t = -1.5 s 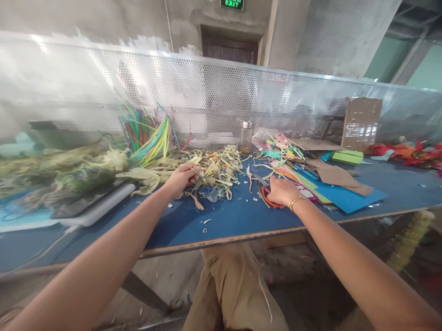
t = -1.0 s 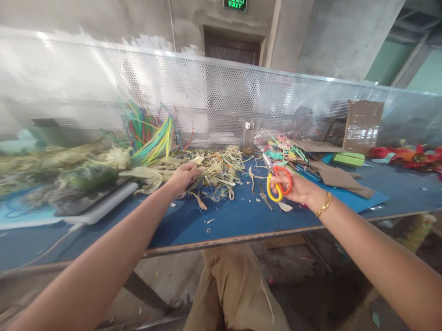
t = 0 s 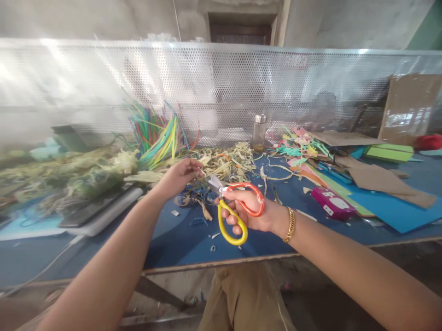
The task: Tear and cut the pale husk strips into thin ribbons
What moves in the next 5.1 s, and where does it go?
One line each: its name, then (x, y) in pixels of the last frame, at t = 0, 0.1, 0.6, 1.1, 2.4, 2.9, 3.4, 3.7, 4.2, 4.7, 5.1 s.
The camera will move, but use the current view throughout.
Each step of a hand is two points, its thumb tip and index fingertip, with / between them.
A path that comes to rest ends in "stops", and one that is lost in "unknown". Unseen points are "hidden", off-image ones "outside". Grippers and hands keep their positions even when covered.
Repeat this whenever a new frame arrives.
scissors with red and yellow handles: (235, 206) (233, 205) (232, 205) (227, 201) (281, 195) (275, 191) stops
pale husk piece split into ribbons: (202, 170) (202, 170) (202, 171) (202, 171) (200, 171) (173, 133) (164, 126) (165, 126) (175, 127) (172, 128) (167, 130)
pile of pale husk shreds: (227, 165) (227, 165) (227, 165) (227, 165) (227, 165) (213, 164) (224, 148) (229, 145) (219, 140) (219, 140) (208, 149)
left hand: (204, 174)/(203, 168) (203, 173)/(202, 167) (203, 174)/(203, 167) (204, 175)/(204, 169) (206, 185)/(202, 187) (177, 153)/(175, 159) (170, 147)/(168, 154) (171, 147)/(168, 151) (177, 150)/(175, 153) (175, 150)/(173, 154) (173, 152)/(170, 156)
right hand: (223, 192)/(219, 203) (221, 192)/(217, 203) (219, 191)/(214, 207) (216, 184)/(208, 203) (280, 192)/(285, 189) (209, 227)/(194, 214) (212, 168)/(205, 166) (211, 156)/(206, 156) (233, 179)/(224, 175) (215, 193)/(206, 190) (216, 156)/(215, 157)

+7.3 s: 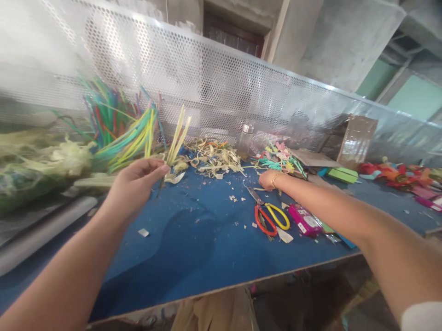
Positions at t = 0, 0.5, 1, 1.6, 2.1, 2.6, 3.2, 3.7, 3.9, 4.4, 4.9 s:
pale husk piece split into ribbons: (175, 143) (175, 147) (187, 151) (200, 156) (235, 158) (241, 169) (228, 168) (214, 165) (220, 170) (215, 170) (211, 176)
thin curved husk strand: (258, 188) (236, 144) hidden hidden hidden hidden hidden hidden hidden hidden hidden
right hand: (266, 191)/(265, 188) (253, 154)/(251, 151) (250, 155)/(250, 154) (178, 174)/(177, 183) (218, 171)/(217, 174) (225, 184)/(223, 186) (211, 187)/(208, 186) (207, 185)/(210, 179) (213, 184)/(212, 185) (211, 190)/(213, 190) (205, 196)/(203, 196)

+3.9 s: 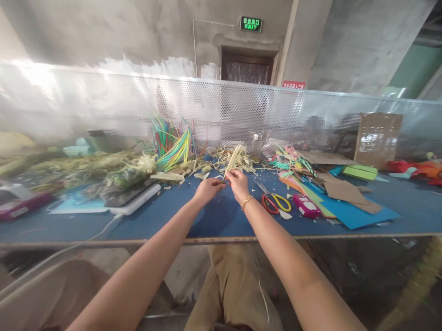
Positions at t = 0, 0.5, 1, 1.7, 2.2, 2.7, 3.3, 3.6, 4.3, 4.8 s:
pale husk piece split into ribbons: (231, 164) (228, 163) (226, 167) (222, 170) (221, 165) (224, 170) (220, 170) (214, 173) (221, 175) (223, 175)
left hand: (226, 186)/(225, 187) (227, 187)/(223, 188) (223, 184)/(222, 185) (219, 183)/(218, 187) (223, 188)/(224, 188) (226, 190)/(224, 190) (222, 185)/(219, 187) (217, 184)/(214, 186) (220, 184)/(217, 183) (221, 184)/(222, 185)
right hand: (227, 173)/(226, 174) (226, 176)/(227, 177) (222, 180)/(220, 180) (219, 184)/(217, 184) (224, 177)/(222, 175) (224, 177)/(225, 177) (221, 178)/(223, 179) (215, 184)/(216, 186) (223, 176)/(220, 173) (222, 177)/(222, 173)

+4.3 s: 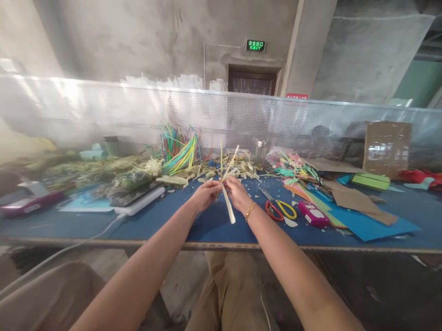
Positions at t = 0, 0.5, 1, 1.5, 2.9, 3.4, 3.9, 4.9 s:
pale husk piece split into ribbons: (224, 178) (226, 178) (225, 181) (220, 177) (215, 183) stops
left hand: (223, 187)/(219, 186) (224, 187)/(224, 188) (226, 189)/(226, 190) (219, 185)/(219, 185) (216, 183)/(215, 184) stops
right hand: (226, 179)/(223, 176) (225, 180)/(225, 177) (226, 181)/(225, 182) (221, 184)/(218, 185) (216, 186)/(214, 188) (220, 186)/(213, 181) (221, 186)/(211, 179) (216, 187)/(216, 175)

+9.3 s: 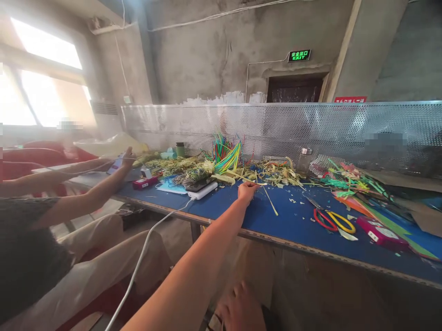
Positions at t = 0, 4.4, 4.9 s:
right hand: (222, 311)/(225, 306) (275, 269)/(278, 270) (273, 192)/(268, 191)

